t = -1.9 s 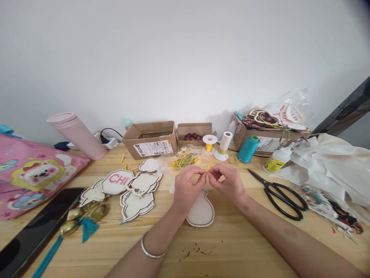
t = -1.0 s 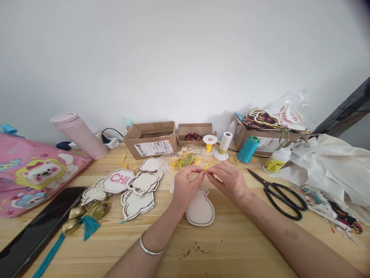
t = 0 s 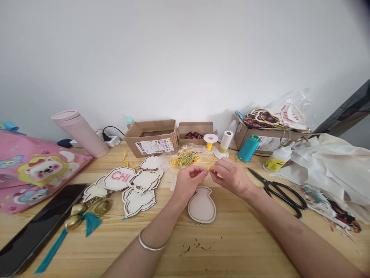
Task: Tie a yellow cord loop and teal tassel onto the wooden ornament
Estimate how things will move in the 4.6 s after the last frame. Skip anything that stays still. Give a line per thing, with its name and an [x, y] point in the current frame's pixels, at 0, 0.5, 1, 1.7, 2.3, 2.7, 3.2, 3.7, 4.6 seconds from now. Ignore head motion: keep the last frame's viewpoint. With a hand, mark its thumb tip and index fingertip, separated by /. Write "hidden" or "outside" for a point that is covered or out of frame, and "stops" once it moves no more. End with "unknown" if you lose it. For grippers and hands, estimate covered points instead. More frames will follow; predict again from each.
vase-shaped wooden ornament: [202, 206] [201, 213] [201, 217] [200, 216] [200, 221] [199, 223] [198, 227] [201, 216] [201, 213]
twisted yellow cord: [208, 169] [205, 175] [207, 178] [205, 182] [206, 186] [207, 187] [207, 191] [208, 178] [209, 175]
left hand: [209, 171]/[208, 171] [207, 172]/[208, 172] [209, 176]/[205, 169] [211, 179]/[206, 172] [212, 182]/[210, 173] [212, 184]/[210, 175] [213, 186]/[212, 177] [213, 177]/[213, 176] [211, 175]/[211, 175]
right hand: [213, 171]/[212, 176] [208, 171]/[207, 171] [210, 172]/[209, 177] [212, 177]/[209, 180] [214, 180]/[210, 183] [216, 185]/[210, 187] [214, 185]/[216, 190] [210, 174]/[211, 177] [211, 173]/[211, 175]

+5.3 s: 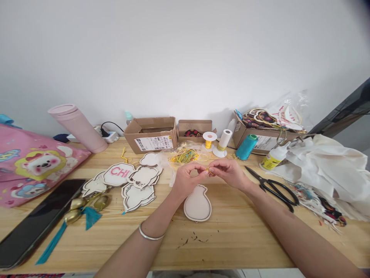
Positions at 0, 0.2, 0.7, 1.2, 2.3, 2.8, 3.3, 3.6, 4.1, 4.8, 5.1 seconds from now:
twisted yellow cord: [207, 170] [207, 170] [208, 172] [209, 173] [211, 175] [210, 175] [210, 173] [210, 175] [212, 174] [208, 178] [208, 178]
right hand: [209, 169]/[208, 172] [209, 170]/[207, 172] [213, 172]/[210, 174] [212, 170]/[210, 173] [214, 175]/[212, 177] [214, 175]/[212, 178] [213, 173]/[211, 174] [214, 174]/[213, 176] [214, 171]/[213, 174] [213, 170]/[213, 173] [212, 169]/[213, 172]

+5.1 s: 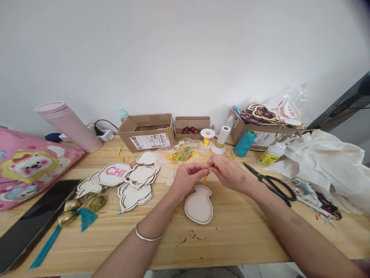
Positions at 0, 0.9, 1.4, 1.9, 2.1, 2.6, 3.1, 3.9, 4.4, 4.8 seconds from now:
vase-shaped wooden ornament: [198, 206] [197, 207] [197, 208] [197, 211] [196, 211] [196, 204] [199, 198] stops
twisted yellow cord: [206, 176] [205, 174] [206, 172] [202, 182] [200, 183] [204, 168] [203, 166] [200, 166] [201, 166] [203, 167]
left hand: [210, 171]/[209, 169] [209, 174]/[209, 172] [209, 174]/[209, 172] [209, 176]/[208, 175] [209, 175]/[209, 175] [205, 170]/[204, 168] [203, 167]/[205, 163] [199, 167]/[203, 165] [201, 168]/[204, 166] [202, 170]/[206, 167]
right hand: [210, 167]/[210, 170] [213, 170]/[200, 169] [212, 169]/[204, 169] [211, 172]/[207, 175] [210, 172]/[207, 175] [206, 165]/[205, 170] [208, 164]/[206, 168] [204, 163]/[205, 170] [204, 164]/[205, 167] [208, 165]/[209, 168]

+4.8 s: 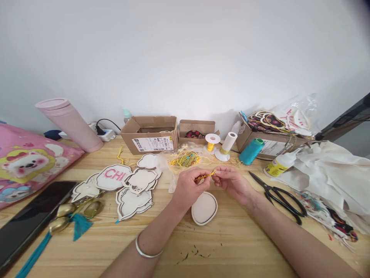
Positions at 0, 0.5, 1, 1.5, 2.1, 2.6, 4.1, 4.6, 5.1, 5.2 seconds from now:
vase-shaped wooden ornament: [204, 207] [202, 205] [203, 205] [204, 207] [203, 206] [204, 207] [207, 210] [209, 212] stops
right hand: [215, 173]/[216, 176] [211, 171]/[211, 176] [212, 170]/[209, 171] [213, 172]/[213, 175] [213, 170]/[214, 173] [213, 172]/[215, 175] [211, 172]/[209, 170] [210, 171]/[210, 173] stops

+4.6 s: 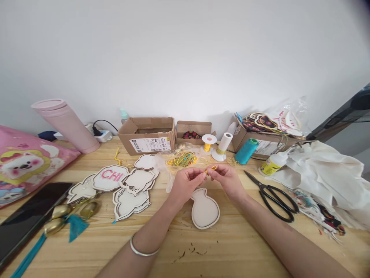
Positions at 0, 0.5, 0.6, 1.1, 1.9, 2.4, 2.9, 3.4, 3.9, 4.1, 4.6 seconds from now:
vase-shaped wooden ornament: [205, 210] [205, 212] [205, 211] [204, 209] [208, 217] [206, 215] [204, 209] [202, 210] [200, 207] [202, 210] [205, 215]
twisted yellow cord: [207, 172] [207, 173] [207, 173] [205, 171] [205, 175] [210, 172] [197, 171] [194, 175] [191, 173] [194, 177] [198, 180]
black scissors: [270, 192] [270, 192] [270, 192] [270, 192] [270, 192] [270, 192] [270, 192] [284, 195] [213, 180] [214, 178] [218, 176]
left hand: [207, 173]/[207, 176] [207, 174]/[207, 177] [207, 175]/[206, 177] [205, 173]/[206, 172] [208, 173]/[211, 172] [210, 173]/[211, 176] [200, 170]/[201, 164] [197, 169]/[197, 166] [190, 165]/[190, 163] [193, 168]/[193, 165] [197, 171]/[198, 169]
right hand: [207, 170]/[207, 173] [206, 171]/[206, 174] [206, 171]/[206, 174] [205, 172]/[204, 174] [208, 169]/[207, 173] [210, 168]/[211, 174] [264, 185]/[263, 184] [279, 204]/[273, 183] [207, 186]/[208, 172] [210, 181]/[208, 169] [215, 178]/[211, 166]

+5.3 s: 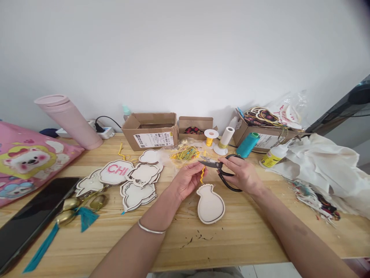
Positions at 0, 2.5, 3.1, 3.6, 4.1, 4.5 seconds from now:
vase-shaped wooden ornament: [210, 205] [210, 206] [210, 204] [212, 209] [217, 212] [220, 214]
twisted yellow cord: [203, 173] [203, 172] [202, 168] [205, 174] [222, 173] [222, 174]
black scissors: [223, 169] [225, 169] [251, 165] [262, 173] stops
left hand: [205, 165]/[204, 165] [203, 165]/[201, 163] [200, 161]/[203, 159] [207, 166]/[210, 165] [220, 180]/[223, 177] [224, 188]/[220, 179]
right hand: [221, 170]/[216, 159] [223, 171]/[220, 162] [252, 166]/[246, 157] [240, 164]/[236, 158] [225, 162]/[223, 167] [224, 163]/[227, 170]

